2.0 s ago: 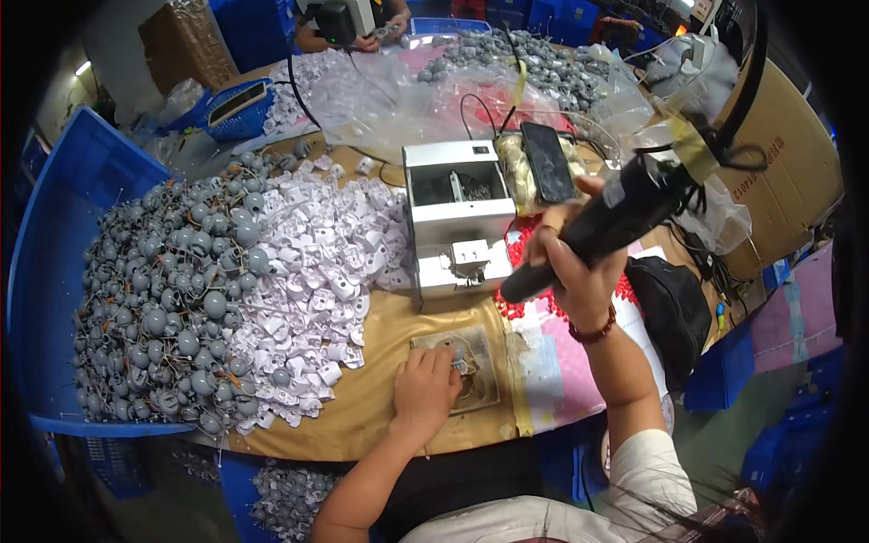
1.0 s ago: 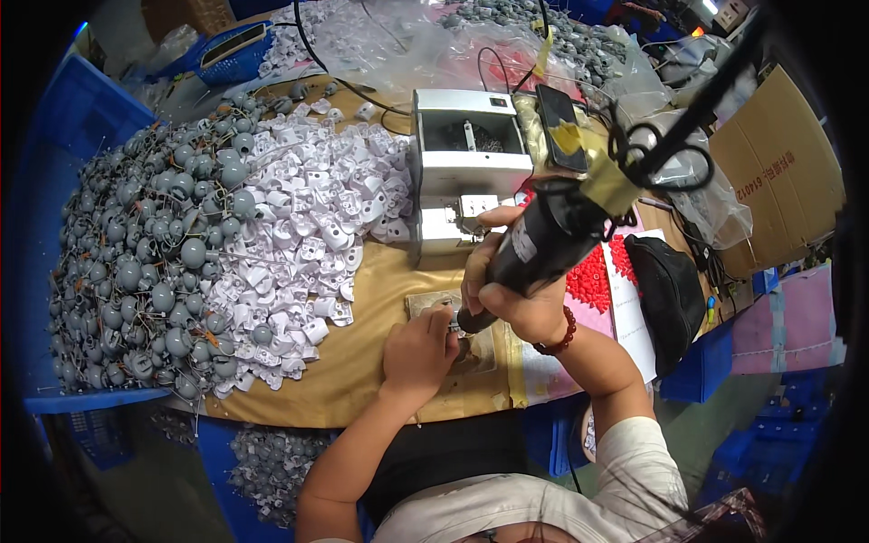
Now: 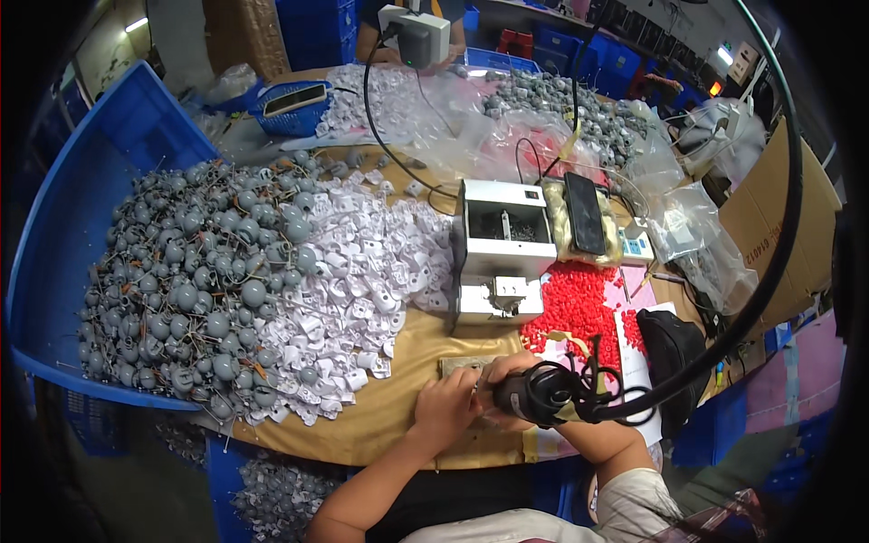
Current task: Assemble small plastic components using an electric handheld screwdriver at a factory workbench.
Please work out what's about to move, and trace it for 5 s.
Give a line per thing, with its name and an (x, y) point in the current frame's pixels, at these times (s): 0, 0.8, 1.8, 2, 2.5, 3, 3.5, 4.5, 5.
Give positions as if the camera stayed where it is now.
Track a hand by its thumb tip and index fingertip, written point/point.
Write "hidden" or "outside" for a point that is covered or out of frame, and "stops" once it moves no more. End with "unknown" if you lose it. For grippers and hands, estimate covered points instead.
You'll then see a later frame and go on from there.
black electric screwdriver: (536, 394) (581, 307) (558, 285) stops
gray and white plastic assembly: (476, 381) (476, 381) (481, 386) (483, 385) (485, 380) (388, 462) hidden hidden hidden
white plastic shell: hidden hidden hidden hidden hidden hidden hidden (417, 408) (481, 392)
small red plastic piece: hidden hidden hidden hidden hidden hidden hidden (531, 358) (499, 387)
left hand: (474, 403)/(474, 378) (474, 396)/(470, 372) (475, 401)/(473, 381) (475, 400)/(475, 381) (475, 400)/(480, 379) (382, 476)/(385, 457) (381, 393)/(383, 376) (414, 424)/(416, 415) (471, 405)/(478, 393)
right hand: (483, 423)/(487, 382) (571, 299)/(565, 293) (485, 374)/(482, 368) (488, 364)/(480, 363) (505, 342)/(496, 347) (531, 347)/(528, 344) (570, 337)/(569, 329) (535, 368)/(534, 362) (505, 390)/(513, 383)

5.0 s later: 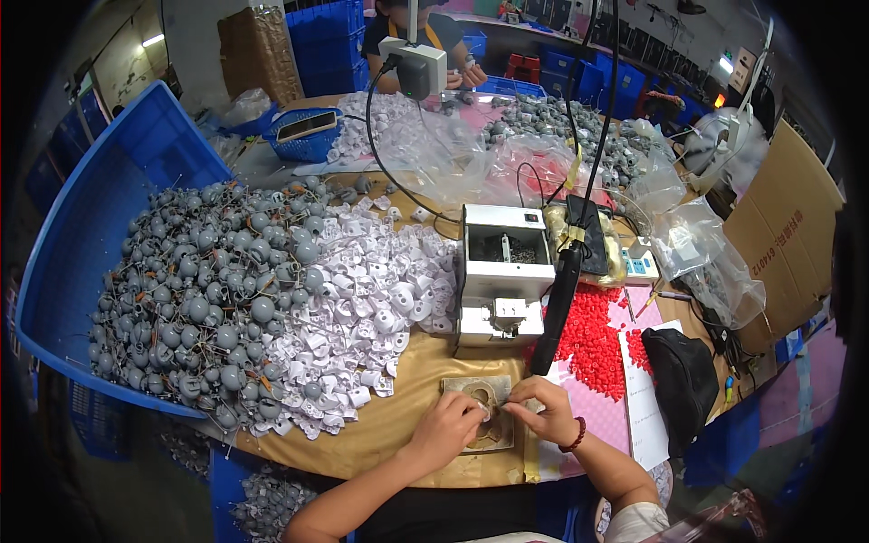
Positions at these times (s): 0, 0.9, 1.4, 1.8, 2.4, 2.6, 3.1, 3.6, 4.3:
small red plastic piece: (500, 406) (485, 408) (477, 409) (477, 409) (477, 409) (477, 409) (477, 409) (477, 409) hidden
gray ball piece with cords: hidden hidden hidden (268, 155) (327, 232) (365, 277) (370, 330) (401, 346) (381, 323)
left hand: (473, 425)/(480, 413) (419, 379)/(417, 359) (272, 249)/(265, 232) (287, 170)/(274, 135) (327, 232)/(322, 199) (362, 285)/(369, 244) (362, 321)/(374, 293) (401, 359)/(423, 327) (384, 348)/(407, 327)
right hand: (507, 410)/(514, 403) (486, 422)/(480, 411) (507, 409)/(509, 388) (520, 389)/(519, 376) (515, 399)/(512, 393) (514, 398)/(510, 391) (497, 398)/(492, 390) (489, 388)/(495, 350) (455, 382)/(464, 331)

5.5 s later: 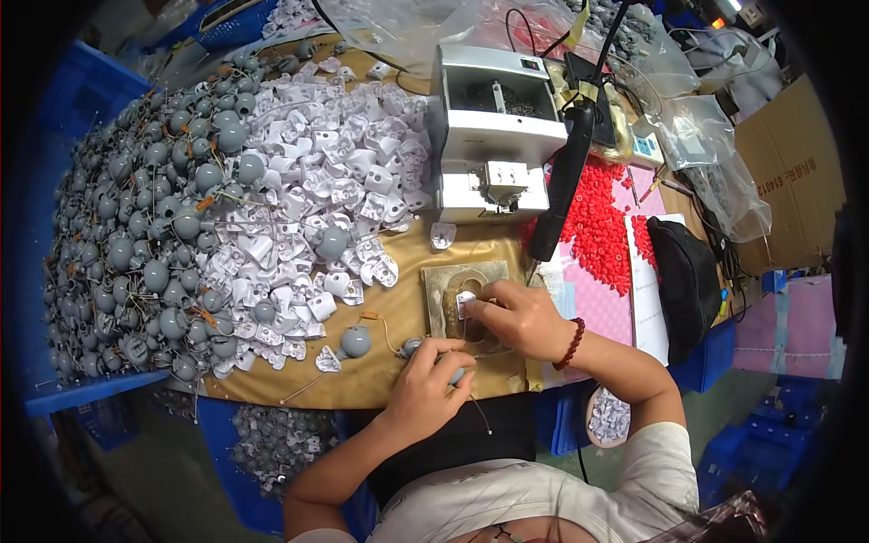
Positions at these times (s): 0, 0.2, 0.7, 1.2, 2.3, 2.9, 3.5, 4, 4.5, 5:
black electric screwdriver: (563, 183) (563, 183) (563, 183) (563, 183) (563, 183) (664, 197) (555, 117) (587, 226) (591, 269) (562, 318)
gray ball piece with cords: (456, 373) (454, 367) (475, 341) (495, 316) (476, 291) stops
left hand: (465, 377)/(464, 363) (463, 373)/(465, 361) (453, 347)/(470, 309) (452, 338)/(469, 307) (467, 316)/(466, 289) stops
right hand: (487, 324)/(475, 310) (486, 330)/(475, 313) (503, 332)/(480, 313) (527, 307)/(525, 290) (481, 302)/(478, 261) (585, 199)/(646, 162) (496, 150)/(518, 119) (486, 276)/(509, 191) (481, 304)/(508, 230) (483, 320)/(507, 274)

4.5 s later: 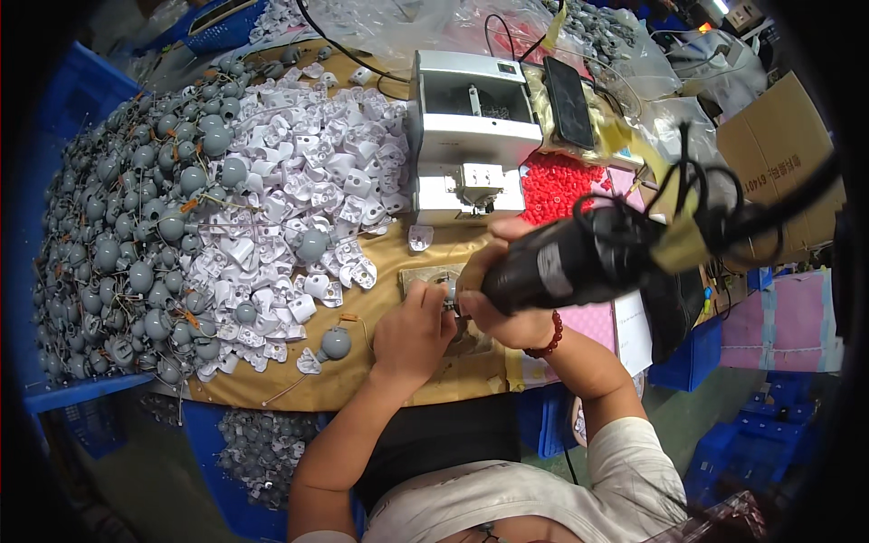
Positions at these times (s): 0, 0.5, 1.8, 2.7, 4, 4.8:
black electric screwdriver: (563, 265) (537, 314) (534, 184) stops
gray ball piece with cords: (448, 292) (448, 292) (458, 306) hidden hidden hidden
gray ball piece with cords: (311, 246) (311, 246) (311, 246) (311, 246) hidden (290, 202)
left hand: (445, 317)/(441, 293) (443, 317)/(439, 291) (448, 325)/(447, 303) (281, 478)/(279, 460) (331, 261)/(342, 222) (294, 239)/(297, 166)
right hand: (456, 302)/(479, 228) (459, 318)/(480, 271) (464, 274)/(456, 269) (565, 244)/(562, 233) (454, 321)/(452, 311) (477, 295)/(480, 269)

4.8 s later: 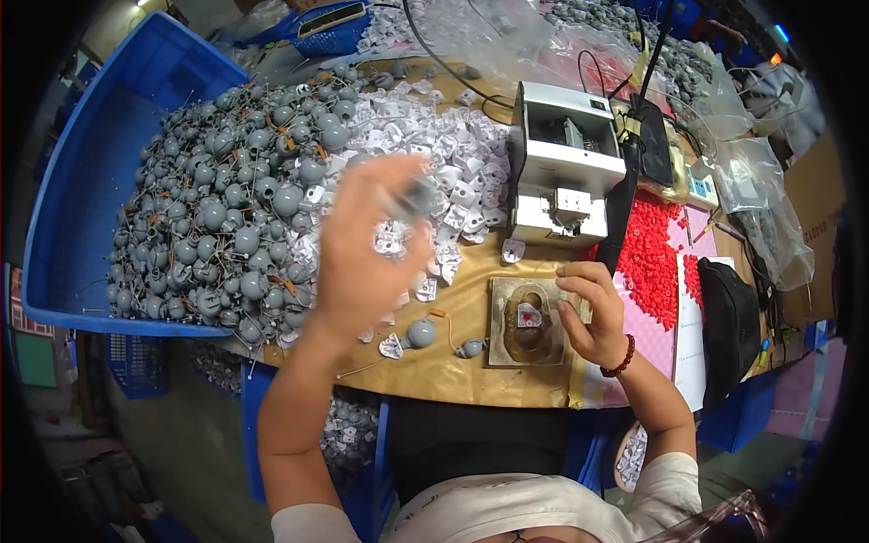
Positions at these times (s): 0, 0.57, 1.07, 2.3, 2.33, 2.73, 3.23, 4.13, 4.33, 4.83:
black electric screwdriver: (618, 204) (618, 204) (618, 204) (618, 204) (618, 204) (618, 204) (618, 204) (669, 142) (614, 129) (625, 242)
gray ball piece with cords: (414, 197) (491, 350) (510, 383) (588, 308) (585, 303) (529, 309) stops
left hand: (410, 229)/(425, 168) (480, 369)/(508, 327) (508, 395)/(526, 373) (510, 343)/(520, 317) (509, 343)/(520, 318) (509, 344)/(518, 327) (521, 329)/(525, 303) stops
right hand: (554, 308)/(561, 283) (555, 335)/(546, 319) (539, 337)/(526, 317) (574, 324)/(584, 300) (572, 320)/(583, 295) (532, 323)/(537, 296) (532, 318)/(545, 284) (593, 155)/(620, 131) (562, 152)/(584, 126) (542, 282)/(576, 212)

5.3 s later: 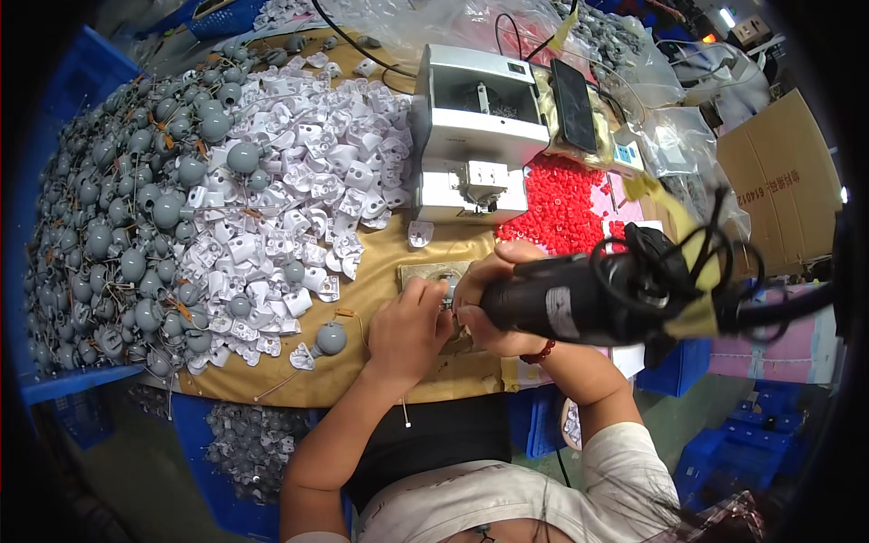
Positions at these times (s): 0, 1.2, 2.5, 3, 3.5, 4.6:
black electric screwdriver: (570, 296) (546, 185) stops
gray ball piece with cords: (331, 338) (331, 338) (331, 338) (331, 338) (331, 338) (393, 386)
white plastic shell: (301, 357) (301, 357) (301, 357) (307, 360) (443, 317) (444, 305)
left hand: (441, 316)/(440, 289) (444, 319)/(445, 291) (293, 495)/(295, 485) (298, 367)/(309, 353) (440, 323)/(425, 307) (401, 393)/(392, 362)
right hand: (457, 311)/(473, 251) (504, 257)/(512, 230) (555, 258)/(554, 251) (553, 256)/(551, 250) (528, 276)/(524, 264) (441, 357)/(432, 313)

